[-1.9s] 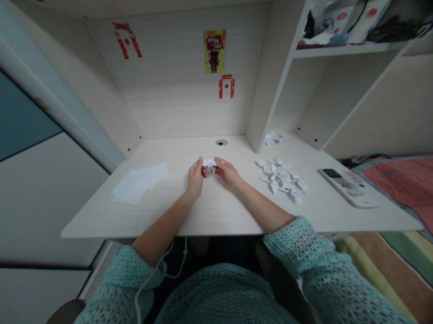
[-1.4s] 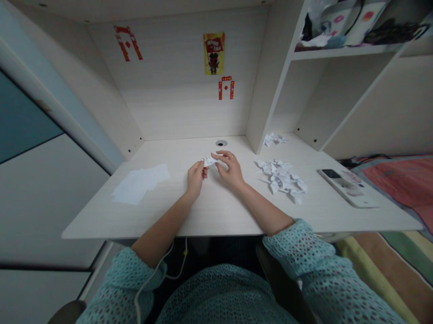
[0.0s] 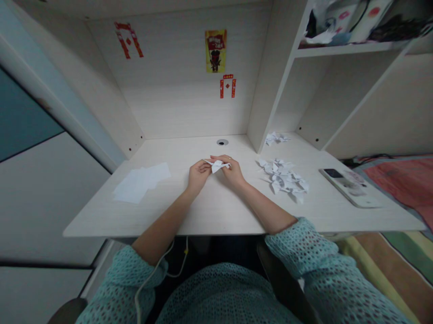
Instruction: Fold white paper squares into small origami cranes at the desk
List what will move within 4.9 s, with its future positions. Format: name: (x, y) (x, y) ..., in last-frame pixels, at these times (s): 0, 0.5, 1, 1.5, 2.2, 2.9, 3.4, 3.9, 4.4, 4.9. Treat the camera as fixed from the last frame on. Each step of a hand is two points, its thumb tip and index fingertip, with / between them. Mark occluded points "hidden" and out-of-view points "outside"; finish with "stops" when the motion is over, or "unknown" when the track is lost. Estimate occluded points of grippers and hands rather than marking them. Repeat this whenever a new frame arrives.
white origami crane: (216, 166) (217, 166) (208, 161) (211, 163) (211, 163) (210, 163) (214, 163) (216, 162) (214, 159) (210, 165)
left hand: (215, 168)/(214, 163) (216, 168)/(216, 163) (205, 164)/(204, 155) (208, 167)/(210, 160) (206, 165)/(208, 161) (206, 164)/(209, 158) (207, 161)/(209, 159) (211, 162)/(213, 166) (208, 161)/(209, 167) (204, 159)/(204, 163)
right hand: (219, 164)/(211, 159) (222, 166)/(219, 172) (214, 163)/(210, 171) (212, 166)/(213, 173) (209, 169)/(211, 171) (228, 151)/(222, 160) (220, 157)/(221, 165) (222, 155)/(223, 165) (220, 156)/(220, 162) (217, 164)/(218, 166)

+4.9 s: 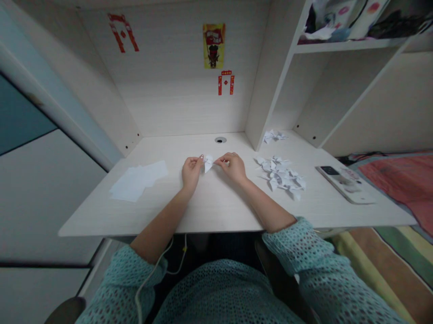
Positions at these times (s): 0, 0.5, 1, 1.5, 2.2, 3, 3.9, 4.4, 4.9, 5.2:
white origami crane: (208, 163) (208, 163) (232, 153) (276, 165) (278, 168) hidden hidden hidden hidden hidden
smartphone in a white patterned case: (344, 184) (344, 184) (344, 184) (344, 184) (344, 184) (344, 184) (349, 176) (352, 173) (302, 160) (259, 150)
left hand: (202, 157)/(202, 161) (200, 158)/(202, 159) (194, 154)/(203, 156) (199, 155)/(210, 163) stops
right hand: (216, 161)/(217, 164) (216, 162)/(217, 164) (241, 148)/(243, 151) (289, 160)/(289, 161) (284, 165)/(286, 165) (342, 173)/(342, 172) unknown

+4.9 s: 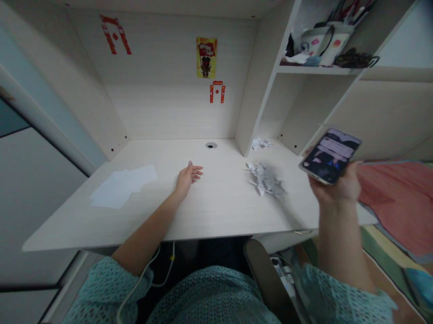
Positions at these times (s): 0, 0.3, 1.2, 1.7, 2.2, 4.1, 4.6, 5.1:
smartphone in a white patterned case: (286, 168) (249, 159) (236, 173) (236, 173) (236, 173) hidden (318, 183) (319, 189)
left hand: (192, 161)/(202, 169) (191, 161)/(202, 169) (191, 161)/(202, 169) (192, 161)/(202, 170) (193, 163)/(203, 170) (201, 172)/(203, 176) (142, 167)/(140, 161) (133, 189)/(122, 182)

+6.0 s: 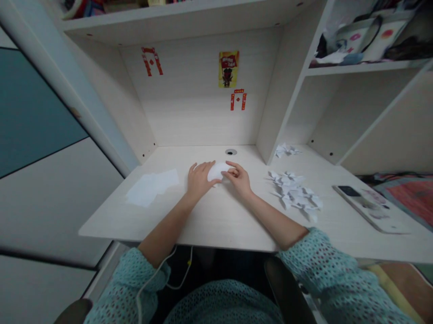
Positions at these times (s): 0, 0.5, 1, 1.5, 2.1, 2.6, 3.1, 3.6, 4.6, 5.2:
left hand: (221, 179)/(215, 162) (206, 169)/(205, 171) (205, 173)/(205, 178) (207, 174)/(207, 178) (211, 170)/(207, 163) (211, 170)/(208, 164) (214, 173)/(213, 166) (216, 175)/(214, 169) (211, 169)/(210, 175) (210, 169)/(207, 175)

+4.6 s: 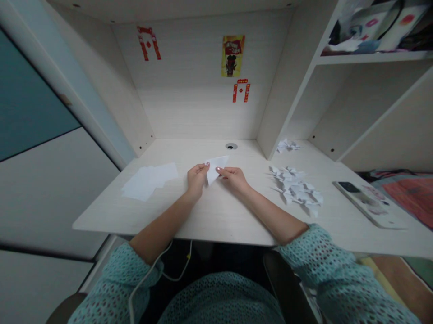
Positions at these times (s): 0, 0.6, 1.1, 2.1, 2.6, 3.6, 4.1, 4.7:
white paper square: (214, 168) (215, 168) (216, 167) (214, 164) (217, 171) (208, 171) (206, 172) (202, 168)
left hand: (211, 163)/(210, 169) (210, 163)/(207, 170) (220, 171)/(220, 171) (218, 168)/(219, 169) (216, 165)/(217, 165) (207, 160)/(206, 164) (204, 160)/(204, 164) (199, 160)/(199, 164)
right hand: (217, 169)/(217, 175) (219, 169)/(220, 175) (222, 167)/(221, 171) (224, 165)/(222, 169) (222, 169)/(222, 173) (220, 171)/(224, 178) (221, 171)/(224, 177) (222, 170)/(220, 163)

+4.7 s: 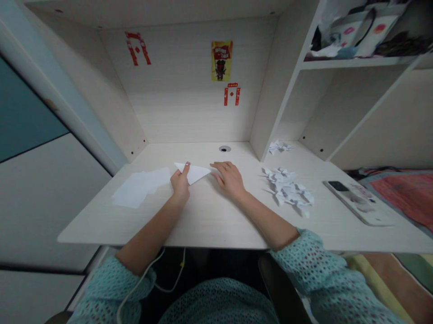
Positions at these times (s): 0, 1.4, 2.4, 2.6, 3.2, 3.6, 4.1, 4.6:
white paper square: (194, 173) (202, 174) (208, 172) (210, 171) (213, 168) (206, 165) (202, 171) (201, 168)
left hand: (190, 164)/(191, 169) (192, 162)/(199, 163) (196, 166)/(199, 169) (197, 168)/(199, 170) (206, 170)/(206, 173) (199, 167)/(199, 170) (191, 165)/(192, 168) (189, 165)/(191, 167)
right hand: (215, 173)/(213, 166) (207, 184)/(208, 172) (220, 168)/(219, 172) (225, 164)/(224, 172) (226, 164)/(225, 168) (220, 171)/(224, 157) (214, 182)/(213, 168) (216, 177)/(215, 169)

